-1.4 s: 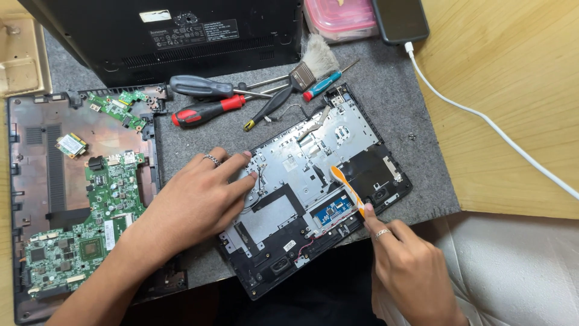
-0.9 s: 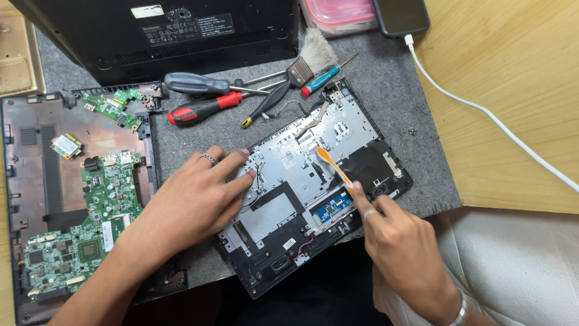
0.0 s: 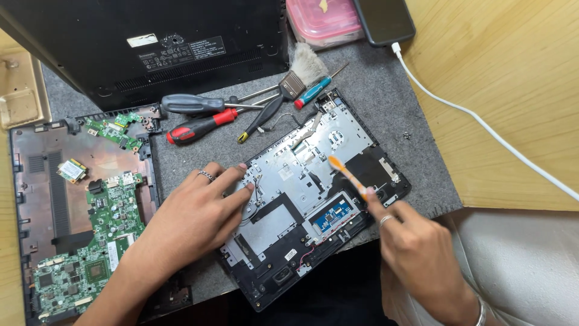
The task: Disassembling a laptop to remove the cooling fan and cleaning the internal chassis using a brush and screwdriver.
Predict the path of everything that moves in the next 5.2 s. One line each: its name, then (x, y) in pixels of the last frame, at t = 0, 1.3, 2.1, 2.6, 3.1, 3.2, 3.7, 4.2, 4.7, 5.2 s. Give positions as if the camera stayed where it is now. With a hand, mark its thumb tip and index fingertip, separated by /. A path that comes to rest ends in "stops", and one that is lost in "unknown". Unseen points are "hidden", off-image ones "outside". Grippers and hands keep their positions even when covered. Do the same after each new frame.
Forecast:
orange and white toothbrush: (358, 186) (353, 148) (358, 160) (377, 148) (376, 143) (367, 126) (394, 169) (316, 190) (303, 195) (308, 192)
laptop palmrest chassis with metal plate: (309, 199) (309, 199) (309, 199) (309, 199) (309, 199) (309, 199) (297, 219) stops
right hand: (385, 226)/(365, 189) (375, 177)/(360, 151) (372, 189)/(363, 162) (397, 180)/(381, 152) (398, 167)/(381, 143) (386, 150)/(370, 128) (410, 197)/(401, 174) (353, 213)/(322, 187) (339, 226)/(311, 198) (341, 220)/(316, 195)

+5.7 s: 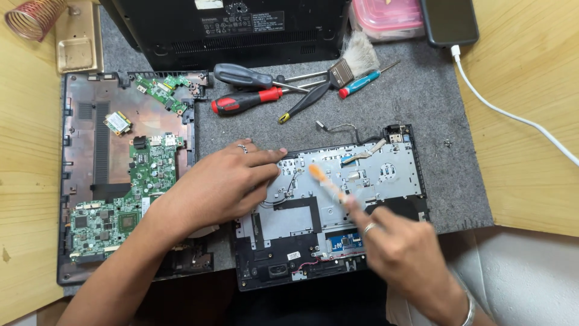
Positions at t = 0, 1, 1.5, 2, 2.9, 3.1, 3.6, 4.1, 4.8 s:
orange and white toothbrush: (338, 194) (362, 206) (362, 228) (348, 203) (357, 264) (366, 276) (396, 260) (399, 270) (350, 276)
right hand: (372, 223)/(350, 196) (391, 234)/(374, 207) (391, 259)/(372, 231) (378, 235)/(360, 206) (392, 293)/(368, 269) (396, 297)/(378, 278) (415, 283)/(410, 263) (433, 302)/(412, 275) (376, 296)/(361, 274)

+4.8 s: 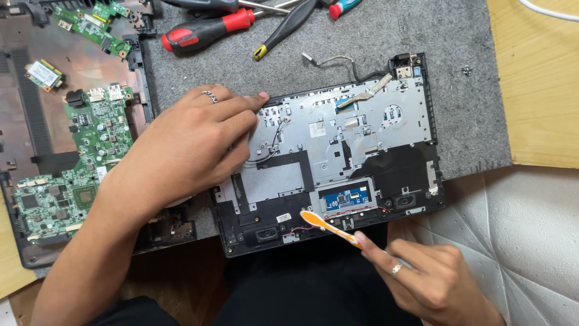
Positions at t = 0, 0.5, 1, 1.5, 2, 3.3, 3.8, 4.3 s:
orange and white toothbrush: (347, 237) (402, 211) (381, 206) (380, 204) (371, 205) (370, 203) (390, 188) (371, 194)
left hand: (246, 138)/(242, 133) (268, 142)/(279, 136) (342, 218)/(334, 212) (336, 218)/(339, 206) (355, 215)/(344, 207) (355, 220)/(344, 208) (352, 222)/(354, 207) (353, 222)/(355, 203)
right hand: (375, 255)/(360, 235) (379, 243)/(387, 214) (368, 231)/(370, 208) (368, 232)/(374, 206) (370, 232)/(369, 197) (368, 232)/(368, 206) (381, 217)/(384, 201) (387, 221)/(388, 200)

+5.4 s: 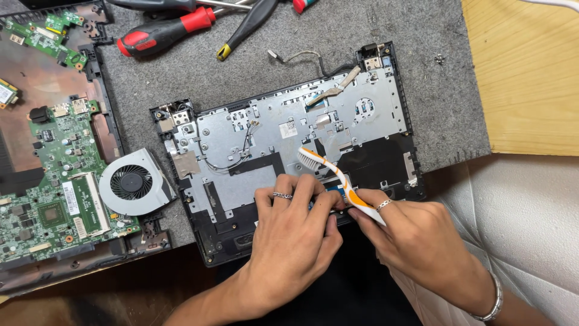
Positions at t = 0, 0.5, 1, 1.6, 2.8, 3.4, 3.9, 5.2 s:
orange and white toothbrush: (348, 189) (378, 176) (433, 99) (408, 72) (415, 70) (417, 80) (411, 78) (411, 78)
small teal screwdriver with red cap: (304, 5) (304, 5) (304, 5) (304, 5) (326, 24) (248, 180) (302, 174) (322, 163)
left hand: (331, 218)/(335, 203) (318, 220)/(316, 220) (235, 250)/(233, 243) (245, 218)/(244, 215) (293, 42)/(295, 17) (241, 140)/(243, 137) (297, 160)/(279, 154) (307, 157)/(289, 150)
right hand: (357, 218)/(360, 194) (380, 205)/(376, 196) (439, 124)/(440, 102) (408, 94)/(413, 67) (413, 90)/(409, 68) (453, 119)/(446, 113) (347, 213)/(345, 193) (360, 200)/(361, 191)

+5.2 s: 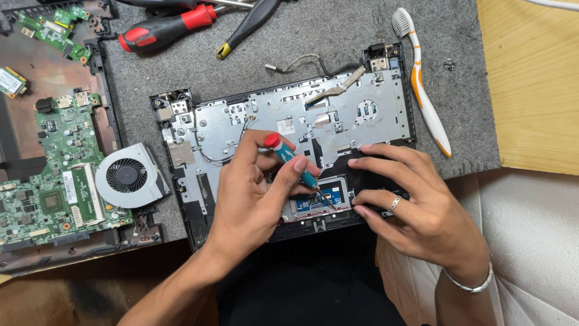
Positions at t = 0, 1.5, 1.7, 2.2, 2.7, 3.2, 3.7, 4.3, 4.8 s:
small teal screwdriver with red cap: (301, 172) (300, 174) (302, 174) (302, 175) (305, 180) (305, 180) (305, 180) (286, 187) (323, 240)
left hand: (301, 162)/(283, 153) (300, 165)/(284, 156) (302, 166)/(284, 158) (303, 167)/(285, 160) (308, 171)/(293, 166) (309, 173)/(294, 167) (310, 174)/(294, 168) (298, 195)/(290, 177) (332, 223)/(329, 212)
right hand: (355, 208)/(357, 199) (354, 207)/(349, 202) (355, 207)/(349, 203) (359, 206)/(349, 204) (359, 208)/(345, 205) (366, 204)/(341, 202) (356, 203)/(338, 205) (352, 213)/(346, 204) (347, 221)/(348, 206)

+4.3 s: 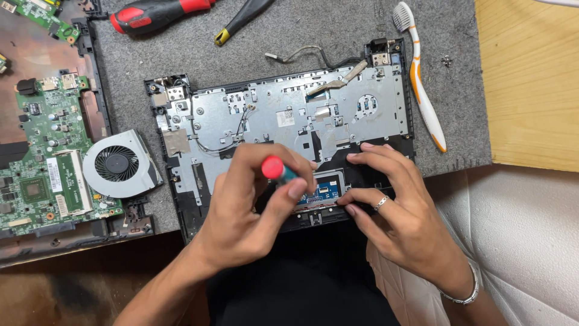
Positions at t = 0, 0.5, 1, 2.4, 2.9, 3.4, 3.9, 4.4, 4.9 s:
small teal screwdriver with red cap: (289, 177) (321, 233) (321, 227) (307, 223) (273, 168) (279, 167) (280, 168) (278, 172) (271, 172)
left hand: (299, 185)/(291, 167) (330, 216)/(327, 205) (323, 205)/(323, 201) (298, 227)/(315, 197) (286, 166)/(255, 139) (290, 164)/(271, 139) (291, 164)/(272, 138) (291, 170)/(275, 147) (286, 174)/(270, 153)
right hand: (349, 206)/(344, 197) (344, 215)/(346, 199) (351, 217)/(351, 204) (347, 216)/(332, 200) (348, 215)/(333, 202) (347, 215)/(331, 203) (353, 211)/(327, 204) (347, 211)/(324, 207) (350, 210)/(322, 206)

